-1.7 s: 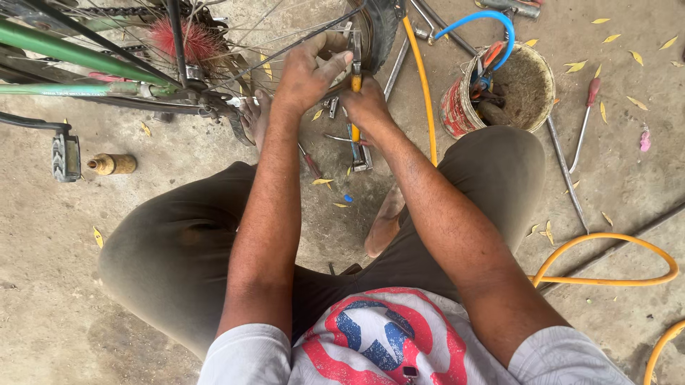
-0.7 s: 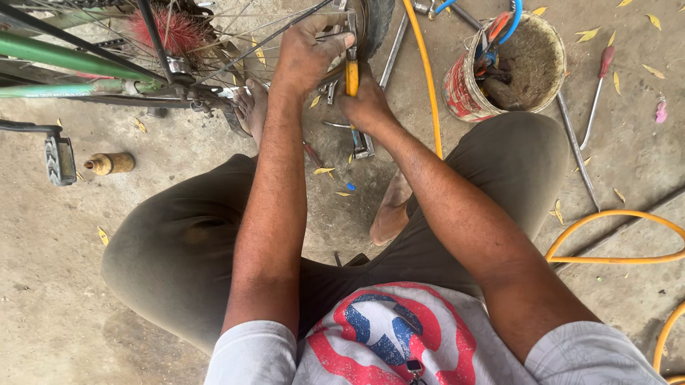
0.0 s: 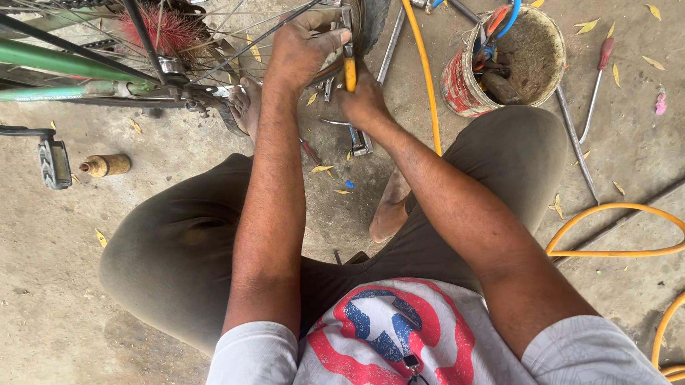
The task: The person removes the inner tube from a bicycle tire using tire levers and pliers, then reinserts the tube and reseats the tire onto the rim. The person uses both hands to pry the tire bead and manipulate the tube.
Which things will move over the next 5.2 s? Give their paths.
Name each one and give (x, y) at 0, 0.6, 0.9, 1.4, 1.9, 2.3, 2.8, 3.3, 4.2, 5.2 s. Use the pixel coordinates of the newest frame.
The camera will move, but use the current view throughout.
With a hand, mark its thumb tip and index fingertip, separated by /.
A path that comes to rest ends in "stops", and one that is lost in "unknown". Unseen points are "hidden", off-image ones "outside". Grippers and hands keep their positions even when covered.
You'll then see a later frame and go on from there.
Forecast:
yellow-handled pliers: (349, 64) (343, 70) (350, 69) (348, 74) (345, 70) (357, 73) (354, 80) (348, 74) stops
bicycle wheel with black tire: (370, 21) (368, 28) (370, 31) (367, 36) (368, 31) (368, 23) (367, 32) (366, 34) (367, 31) (366, 41)
right hand: (335, 88)/(337, 72) (334, 104)/(340, 77) (338, 100)/(341, 86) (334, 100)/(341, 96) (338, 98)/(344, 71) (340, 94)/(345, 102) (335, 95)/(340, 105) (335, 99)/(339, 97) (323, 99)/(332, 79) (329, 101)/(339, 92)

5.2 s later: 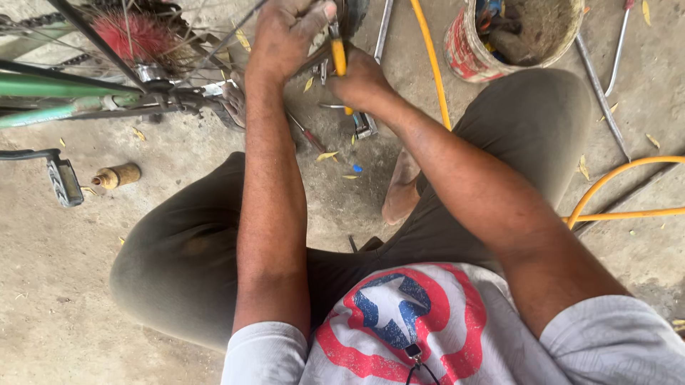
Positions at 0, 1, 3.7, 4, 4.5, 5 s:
yellow-handled pliers: (338, 53) (334, 48) (331, 132) (331, 133) stops
bicycle wheel with black tire: (353, 13) outside (355, 3) stops
left hand: (331, 7)/(326, 1) (329, 4)/outside (324, 2)/(319, 4) outside/(324, 8) outside outside
right hand: (323, 84)/(333, 73) (315, 85)/(324, 57) (350, 143)/(345, 132) stops

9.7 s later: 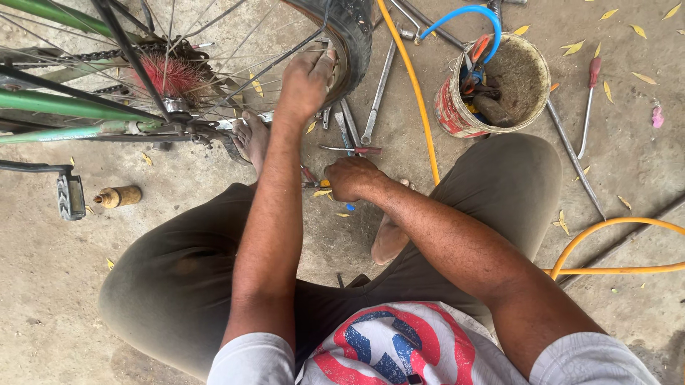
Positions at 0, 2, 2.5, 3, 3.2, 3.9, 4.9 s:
yellow-handled pliers: (325, 183) (347, 170) (350, 169) (355, 155) (356, 149) (358, 171) (365, 183)
red-handled flat tire lever: (351, 149) (351, 149) (351, 149) (351, 149) (351, 149) (350, 152) (382, 110)
right hand: (342, 190)/(339, 183) (367, 178)/(365, 166) (369, 175)/(366, 165) (368, 164)/(372, 159) (365, 160)/(369, 155) (373, 176)/(373, 173) (339, 157)/(338, 150)

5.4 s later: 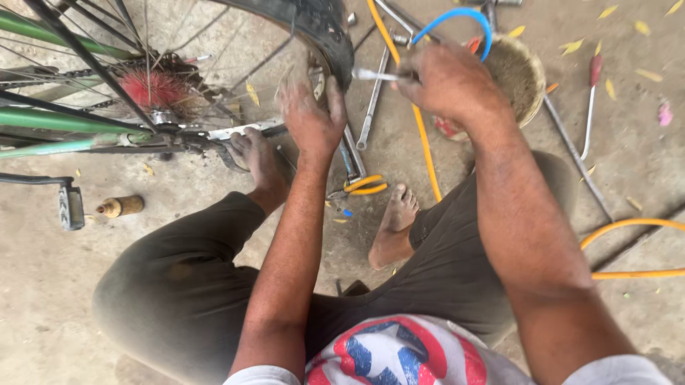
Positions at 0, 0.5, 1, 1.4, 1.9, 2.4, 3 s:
red-handled flat tire lever: (387, 76) (359, 62) (323, 69) (302, 81) (266, 249) stops
bicycle wheel with black tire: (324, 37) (324, 38) (334, 44) (334, 61) (318, 15) outside (347, 61)
left hand: (333, 83)/(304, 55) (345, 60)/(324, 55) (333, 78)/(323, 59) (284, 95)/(299, 51) (318, 81)/(302, 63) (334, 99)/(319, 75) (325, 83)/(327, 83)
right hand: (392, 90)/(401, 84) (360, 75)/(380, 75) (330, 79)/(331, 93) (287, 107)/(292, 117) (316, 83)/(324, 60) (304, 64)/(347, 6) (331, 78)/(371, 34)

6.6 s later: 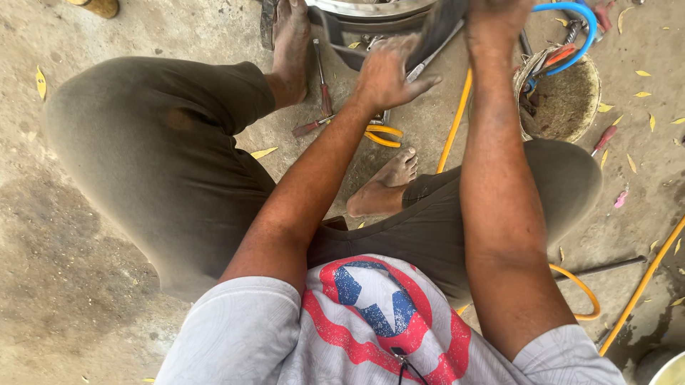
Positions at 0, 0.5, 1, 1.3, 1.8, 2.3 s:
black inner tube: (422, 51) (443, 38) (485, 66) (495, 100) (438, 85) (405, 24)
left hand: (451, 76)/(424, 24) (434, 40)/(433, 41) (567, 113)/(545, 79) (506, 66)/(467, 41) (456, 26)/outside (410, 27)/(417, 0)

